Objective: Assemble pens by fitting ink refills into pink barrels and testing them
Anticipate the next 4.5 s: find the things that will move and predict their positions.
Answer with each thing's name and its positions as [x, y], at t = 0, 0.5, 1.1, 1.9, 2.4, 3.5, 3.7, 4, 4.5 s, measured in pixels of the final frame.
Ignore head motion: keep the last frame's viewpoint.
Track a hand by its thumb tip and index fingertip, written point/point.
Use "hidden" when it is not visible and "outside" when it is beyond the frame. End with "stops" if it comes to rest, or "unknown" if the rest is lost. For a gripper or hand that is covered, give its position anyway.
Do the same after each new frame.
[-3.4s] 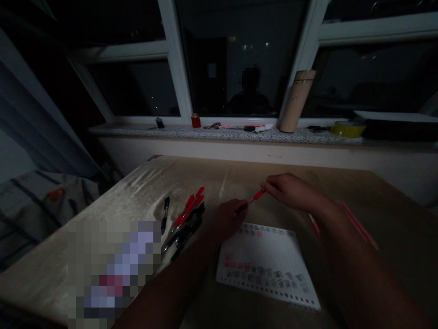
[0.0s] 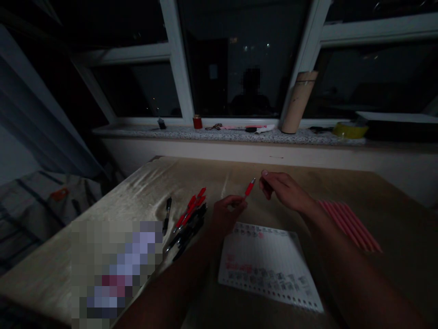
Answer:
red pen: [246, 195] [236, 209] [271, 188] [288, 206] [287, 223] [292, 222] stops
left hand: [245, 204]/[244, 202] [239, 199]/[233, 193] [238, 198]/[233, 194] [248, 217]/[251, 216] [251, 224]/[252, 222] stops
right hand: [262, 176]/[263, 193] [241, 211]/[227, 196] [277, 165]/[275, 183] [295, 185]/[285, 196] [269, 221]/[276, 226] [271, 227]/[281, 230] stops

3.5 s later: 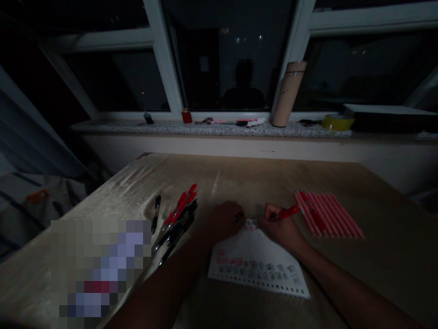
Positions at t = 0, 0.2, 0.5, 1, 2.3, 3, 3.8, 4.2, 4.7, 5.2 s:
red pen: [281, 215] [282, 214] [281, 215] [282, 215] [284, 214] [277, 215] [270, 204] [263, 202] [265, 205] [269, 204]
left hand: [244, 218]/[242, 219] [244, 219]/[242, 219] [244, 219]/[241, 219] [244, 219]/[241, 219] [244, 218]/[241, 219] [256, 222]/[252, 220] [249, 213]/[246, 211] [248, 214]/[247, 214] [255, 226]/[254, 222] [255, 225]/[254, 222]
right hand: [261, 220]/[270, 223] [262, 220]/[272, 223] [261, 221]/[271, 224] [262, 220]/[272, 224] [265, 219]/[275, 222] [257, 213]/[266, 218] [298, 189]/[277, 202] [274, 197]/[268, 196] [269, 204]/[268, 197] [273, 203]/[273, 201]

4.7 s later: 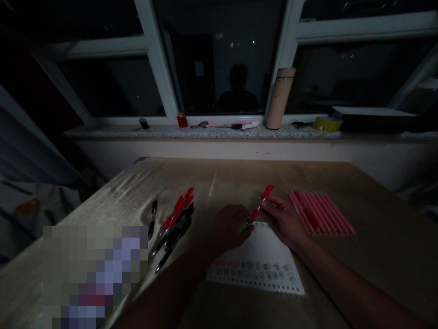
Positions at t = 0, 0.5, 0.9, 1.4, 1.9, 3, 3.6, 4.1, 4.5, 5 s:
red pen: [260, 207] [264, 205] [262, 205] [262, 225] [290, 207] [310, 214] stops
left hand: [252, 228]/[250, 223] [252, 227]/[251, 223] [242, 215]/[243, 212] [243, 213]/[246, 211] [245, 215]/[247, 202] [243, 214]/[246, 203] [243, 214]/[246, 203] [242, 215]/[247, 204] [244, 224]/[247, 216] [241, 223]/[242, 219]
right hand: [264, 205]/[263, 199] [267, 204]/[268, 202] [282, 198]/[278, 201] [267, 226]/[263, 228] [288, 207]/[287, 210] [304, 200]/[314, 213] [305, 202]/[315, 215] [306, 201]/[315, 214] [295, 195]/[296, 201] [256, 213]/[258, 217]

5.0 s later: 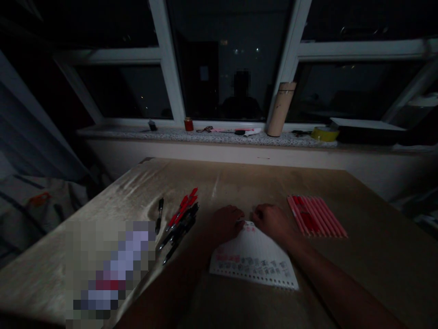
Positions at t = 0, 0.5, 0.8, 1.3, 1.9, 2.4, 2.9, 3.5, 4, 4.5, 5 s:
red pen: hidden hidden hidden hidden hidden hidden hidden [180, 197] [252, 202] [268, 205] [265, 208]
left hand: [242, 223]/[243, 219] [204, 198]/[202, 195] [196, 197]/[189, 199] [196, 198]/[189, 198] [183, 200]/[180, 200] [187, 205]/[185, 206] [183, 205]/[181, 208] [183, 200]/[178, 198] [245, 207]/[248, 201] [246, 220]/[248, 210] [248, 216]/[248, 214]
right hand: [256, 214]/[258, 218] [254, 214]/[256, 218] [254, 215]/[255, 219] [254, 215]/[255, 218] [255, 215]/[255, 219] [256, 216]/[256, 219] [256, 216]/[256, 220] [255, 216]/[255, 219] [254, 205]/[248, 202] [287, 194]/[281, 200] [289, 197]/[279, 207]

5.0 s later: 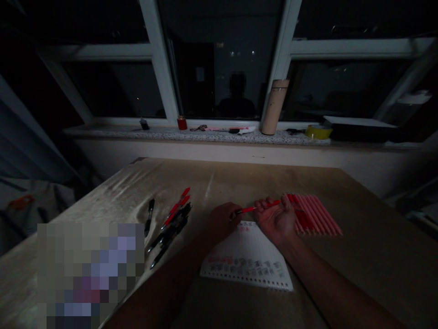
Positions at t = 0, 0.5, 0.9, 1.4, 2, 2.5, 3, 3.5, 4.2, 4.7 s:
red pen: [259, 207] [258, 206] [258, 206] [246, 200] [245, 200] [245, 200] [245, 201] [245, 202] [242, 206] [241, 207]
left hand: [241, 216]/[242, 214] [241, 216]/[241, 213] [241, 214]/[241, 213] [233, 204]/[232, 209] [228, 195]/[224, 207] [226, 196]/[224, 207] [224, 195]/[223, 207] [223, 193]/[221, 209] [226, 195]/[220, 212] [228, 199]/[225, 208]
right hand: [282, 195]/[273, 205] [279, 198]/[272, 206] [280, 196]/[271, 205] [263, 193]/[259, 200] [258, 200]/[255, 201] [258, 200]/[255, 202] [256, 203]/[255, 202] [252, 208]/[253, 204] [248, 212]/[242, 207] [248, 212]/[241, 207]

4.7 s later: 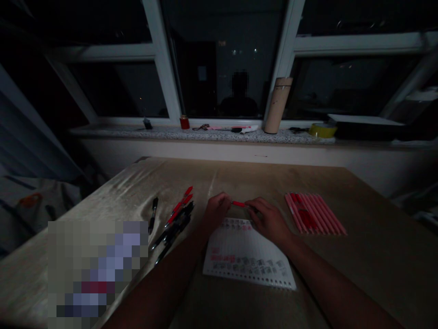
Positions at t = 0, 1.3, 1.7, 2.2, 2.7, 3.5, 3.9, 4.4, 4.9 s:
red pen: [244, 206] [248, 202] [249, 202] [248, 203] [251, 202] [249, 203] [248, 203] [259, 197] [262, 193]
left hand: [231, 198]/[228, 207] [226, 202]/[227, 201] [227, 201]/[226, 196] [232, 198]/[233, 199] [221, 194]/[223, 194] [227, 197]/[228, 195] [235, 200]/[236, 201] [223, 194]/[225, 195] [228, 196]/[228, 198]
right hand: [251, 211]/[244, 206] [255, 208]/[248, 203] [255, 208]/[249, 203] [254, 208]/[248, 204] [257, 208]/[252, 203] [256, 209]/[250, 204] [256, 208]/[249, 204] [268, 204]/[263, 197] [270, 202]/[266, 194]

